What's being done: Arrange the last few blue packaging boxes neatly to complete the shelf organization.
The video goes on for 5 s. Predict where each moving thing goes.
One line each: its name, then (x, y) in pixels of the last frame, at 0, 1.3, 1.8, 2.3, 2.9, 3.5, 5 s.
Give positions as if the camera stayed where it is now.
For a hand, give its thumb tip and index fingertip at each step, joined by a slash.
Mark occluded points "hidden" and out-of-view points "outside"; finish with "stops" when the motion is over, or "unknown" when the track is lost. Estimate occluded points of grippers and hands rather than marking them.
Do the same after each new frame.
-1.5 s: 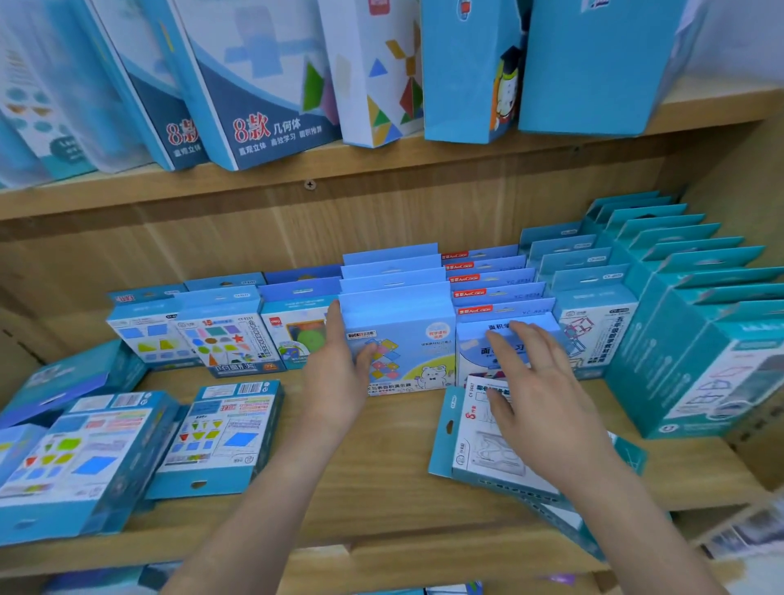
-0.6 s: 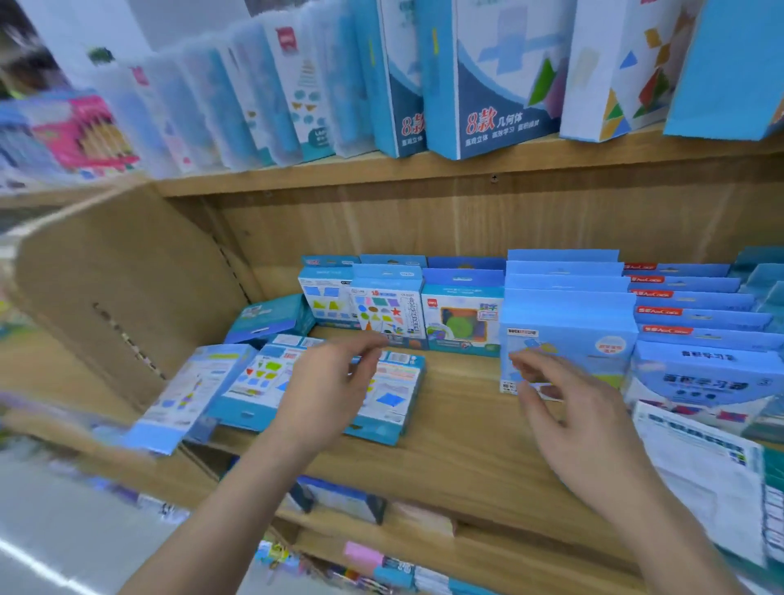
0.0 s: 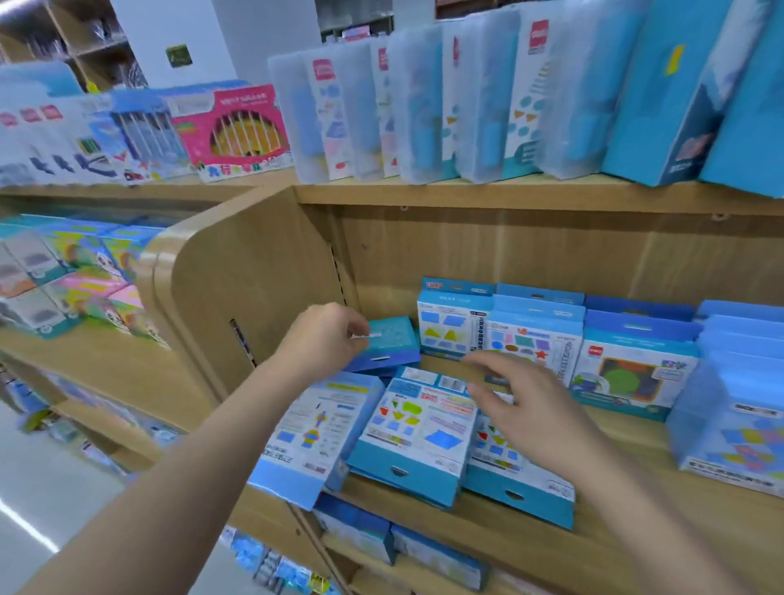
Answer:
teal box with green disc window: (386, 342) (405, 314) (553, 348) (639, 370) (631, 382) (622, 376) (633, 373)
left hand: (364, 337)/(367, 328) (376, 254)/(382, 259) (519, 347)/(519, 311) (629, 363)/(619, 318) (596, 374)/(627, 312) (535, 330)/(531, 291) (359, 342)/(365, 341)
right hand: (466, 379)/(456, 351) (435, 319)/(435, 294) (595, 373)/(604, 344) (777, 389)/outside (665, 369)/(656, 320) (611, 368)/(612, 321) (387, 335)/(392, 349)

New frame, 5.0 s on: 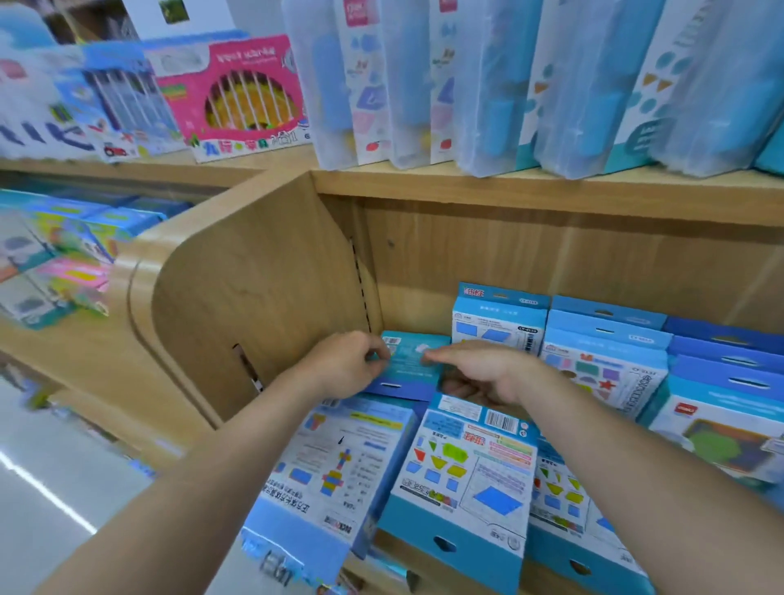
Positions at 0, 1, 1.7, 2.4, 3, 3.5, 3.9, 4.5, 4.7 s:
teal box with green disc window: (408, 366) (391, 333) (515, 348) outside outside (764, 454) (732, 465) (728, 452) outside
teal box with blue and yellow quadrilaterals: (582, 521) (582, 521) (582, 521) (582, 521) (572, 492) outside outside stops
left hand: (384, 360)/(390, 357) (339, 274)/(343, 271) (444, 369)/(443, 316) outside outside/(622, 551) outside (729, 494)/(683, 421) (715, 448)/(661, 389) (752, 476)/(747, 424)
right hand: (420, 354)/(422, 367) (434, 327)/(437, 284) (590, 429)/(595, 361) outside outside outside (766, 462)/(771, 407) outside outside

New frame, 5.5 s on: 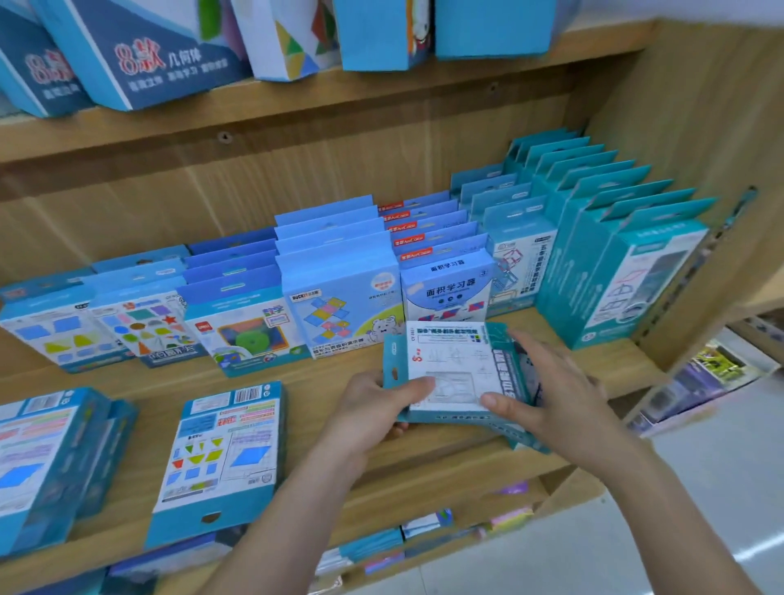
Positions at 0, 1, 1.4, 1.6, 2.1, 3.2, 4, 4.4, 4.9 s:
teal and white box with line drawings: (451, 371) (319, 358) (317, 367) (266, 338) outside outside outside outside outside
teal and white box with line drawings: (521, 399) (456, 415) (471, 424) (441, 420) (379, 448) outside outside outside outside
left hand: (432, 377)/(422, 381) (309, 366)/(289, 320) (311, 335)/(297, 325) (267, 317)/(255, 301) outside outside outside outside outside
right hand: (484, 396)/(502, 327) (411, 422)/(451, 333) (444, 387)/(486, 339) (421, 383)/(460, 341) (371, 422)/(417, 388) outside (13, 298)/(19, 252) (23, 302)/(42, 262) outside

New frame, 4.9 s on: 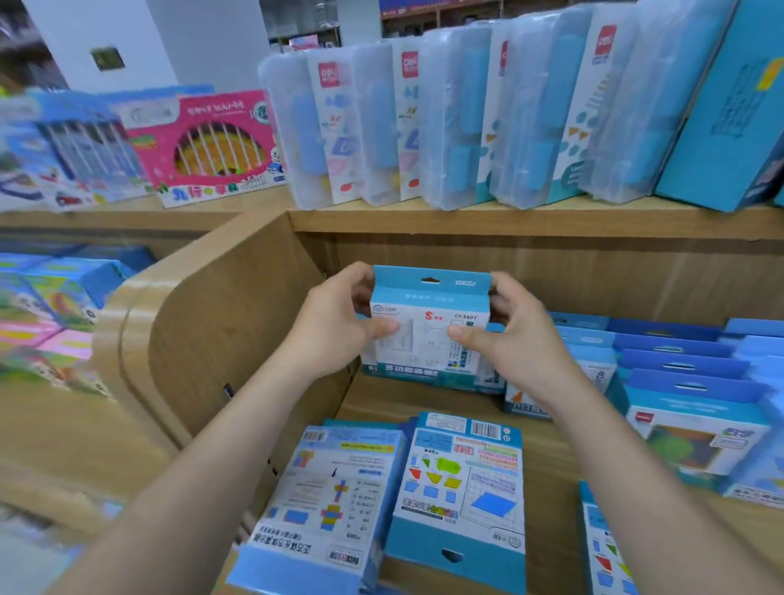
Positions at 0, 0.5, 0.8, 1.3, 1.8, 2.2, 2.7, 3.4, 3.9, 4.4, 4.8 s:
teal box with blue and yellow quadrilaterals: (604, 546) (604, 546) (604, 546) (604, 546) (604, 546) (604, 546) (639, 566) (758, 583) (768, 570) (760, 565) (744, 479)
teal and white box with line drawings: (399, 322) (397, 304) stops
teal and white box with line drawings: (429, 326) (390, 353) (387, 356) (397, 353) (399, 349) (388, 353) stops
left hand: (399, 320)/(392, 282) (359, 347)/(357, 315) (358, 348)/(370, 306) (376, 342)/(385, 304) (377, 338)/(392, 292) (422, 441)/(422, 441) outside outside/(733, 489) (736, 560)/(764, 525) (733, 573)/(743, 519) (699, 464)/(750, 423)
right hand: (447, 327)/(458, 291) (423, 326)/(419, 326) (431, 320)/(416, 301) (457, 339)/(432, 315) (447, 338)/(428, 307) (489, 426)/(472, 407) outside/(654, 553) outside outside outside outside

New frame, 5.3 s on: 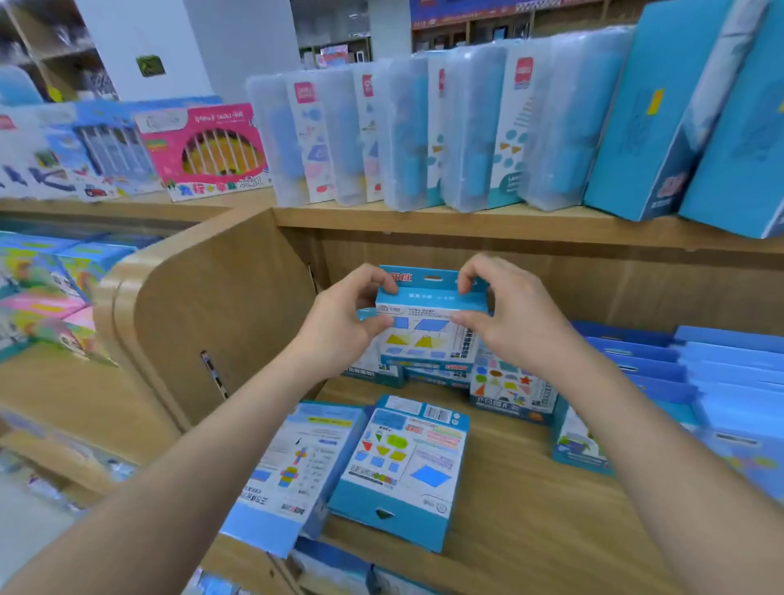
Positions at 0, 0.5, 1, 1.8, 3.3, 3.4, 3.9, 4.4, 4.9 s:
teal box with blue and yellow quadrilaterals: (429, 321) (425, 351) (426, 355) (424, 354) (431, 359) stops
light blue box with cartoon bear: (294, 472) (294, 472) (294, 472) (294, 472) (286, 337) (309, 341) (509, 400) (702, 532) outside
left hand: (394, 315)/(394, 295) (366, 339)/(378, 306) (401, 342)/(390, 306) (367, 338)/(382, 318) (199, 305)/(211, 325) (223, 312)/(230, 330) (443, 406)/(447, 338) (664, 527)/(674, 460) (756, 483)/(758, 410)
right hand: (448, 315)/(462, 296) (437, 341)/(445, 325) (438, 345)/(439, 323) (440, 355)/(436, 320) (353, 398)/(398, 311) (348, 397)/(384, 297) (526, 452)/(549, 399) outside outside

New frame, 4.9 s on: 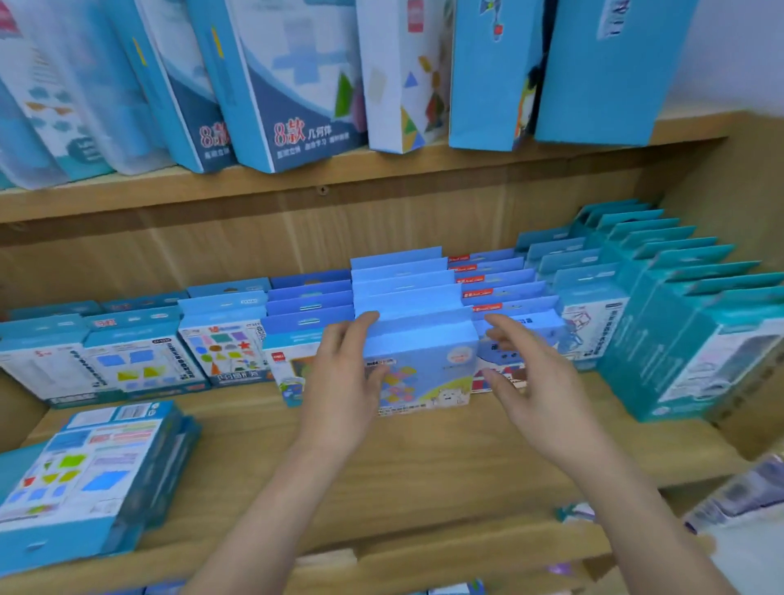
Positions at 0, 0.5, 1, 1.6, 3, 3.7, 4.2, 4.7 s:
teal box with blue and yellow quadrilaterals: (80, 481) (80, 481) (80, 481) (80, 481) (96, 397) (129, 362) (145, 373) (144, 373)
left hand: (385, 367)/(375, 312) (380, 368)/(353, 319) (382, 366)/(380, 319) (308, 419)/(304, 381) outside (72, 378)/(48, 347) (113, 379)/(86, 340) (108, 374)/(85, 320)
right hand: (486, 371)/(483, 316) (479, 371)/(463, 329) (470, 380)/(460, 332) (401, 372)/(387, 332) (97, 386)/(92, 373) (168, 359)/(160, 315) (157, 383)/(154, 340) (144, 384)/(154, 335)

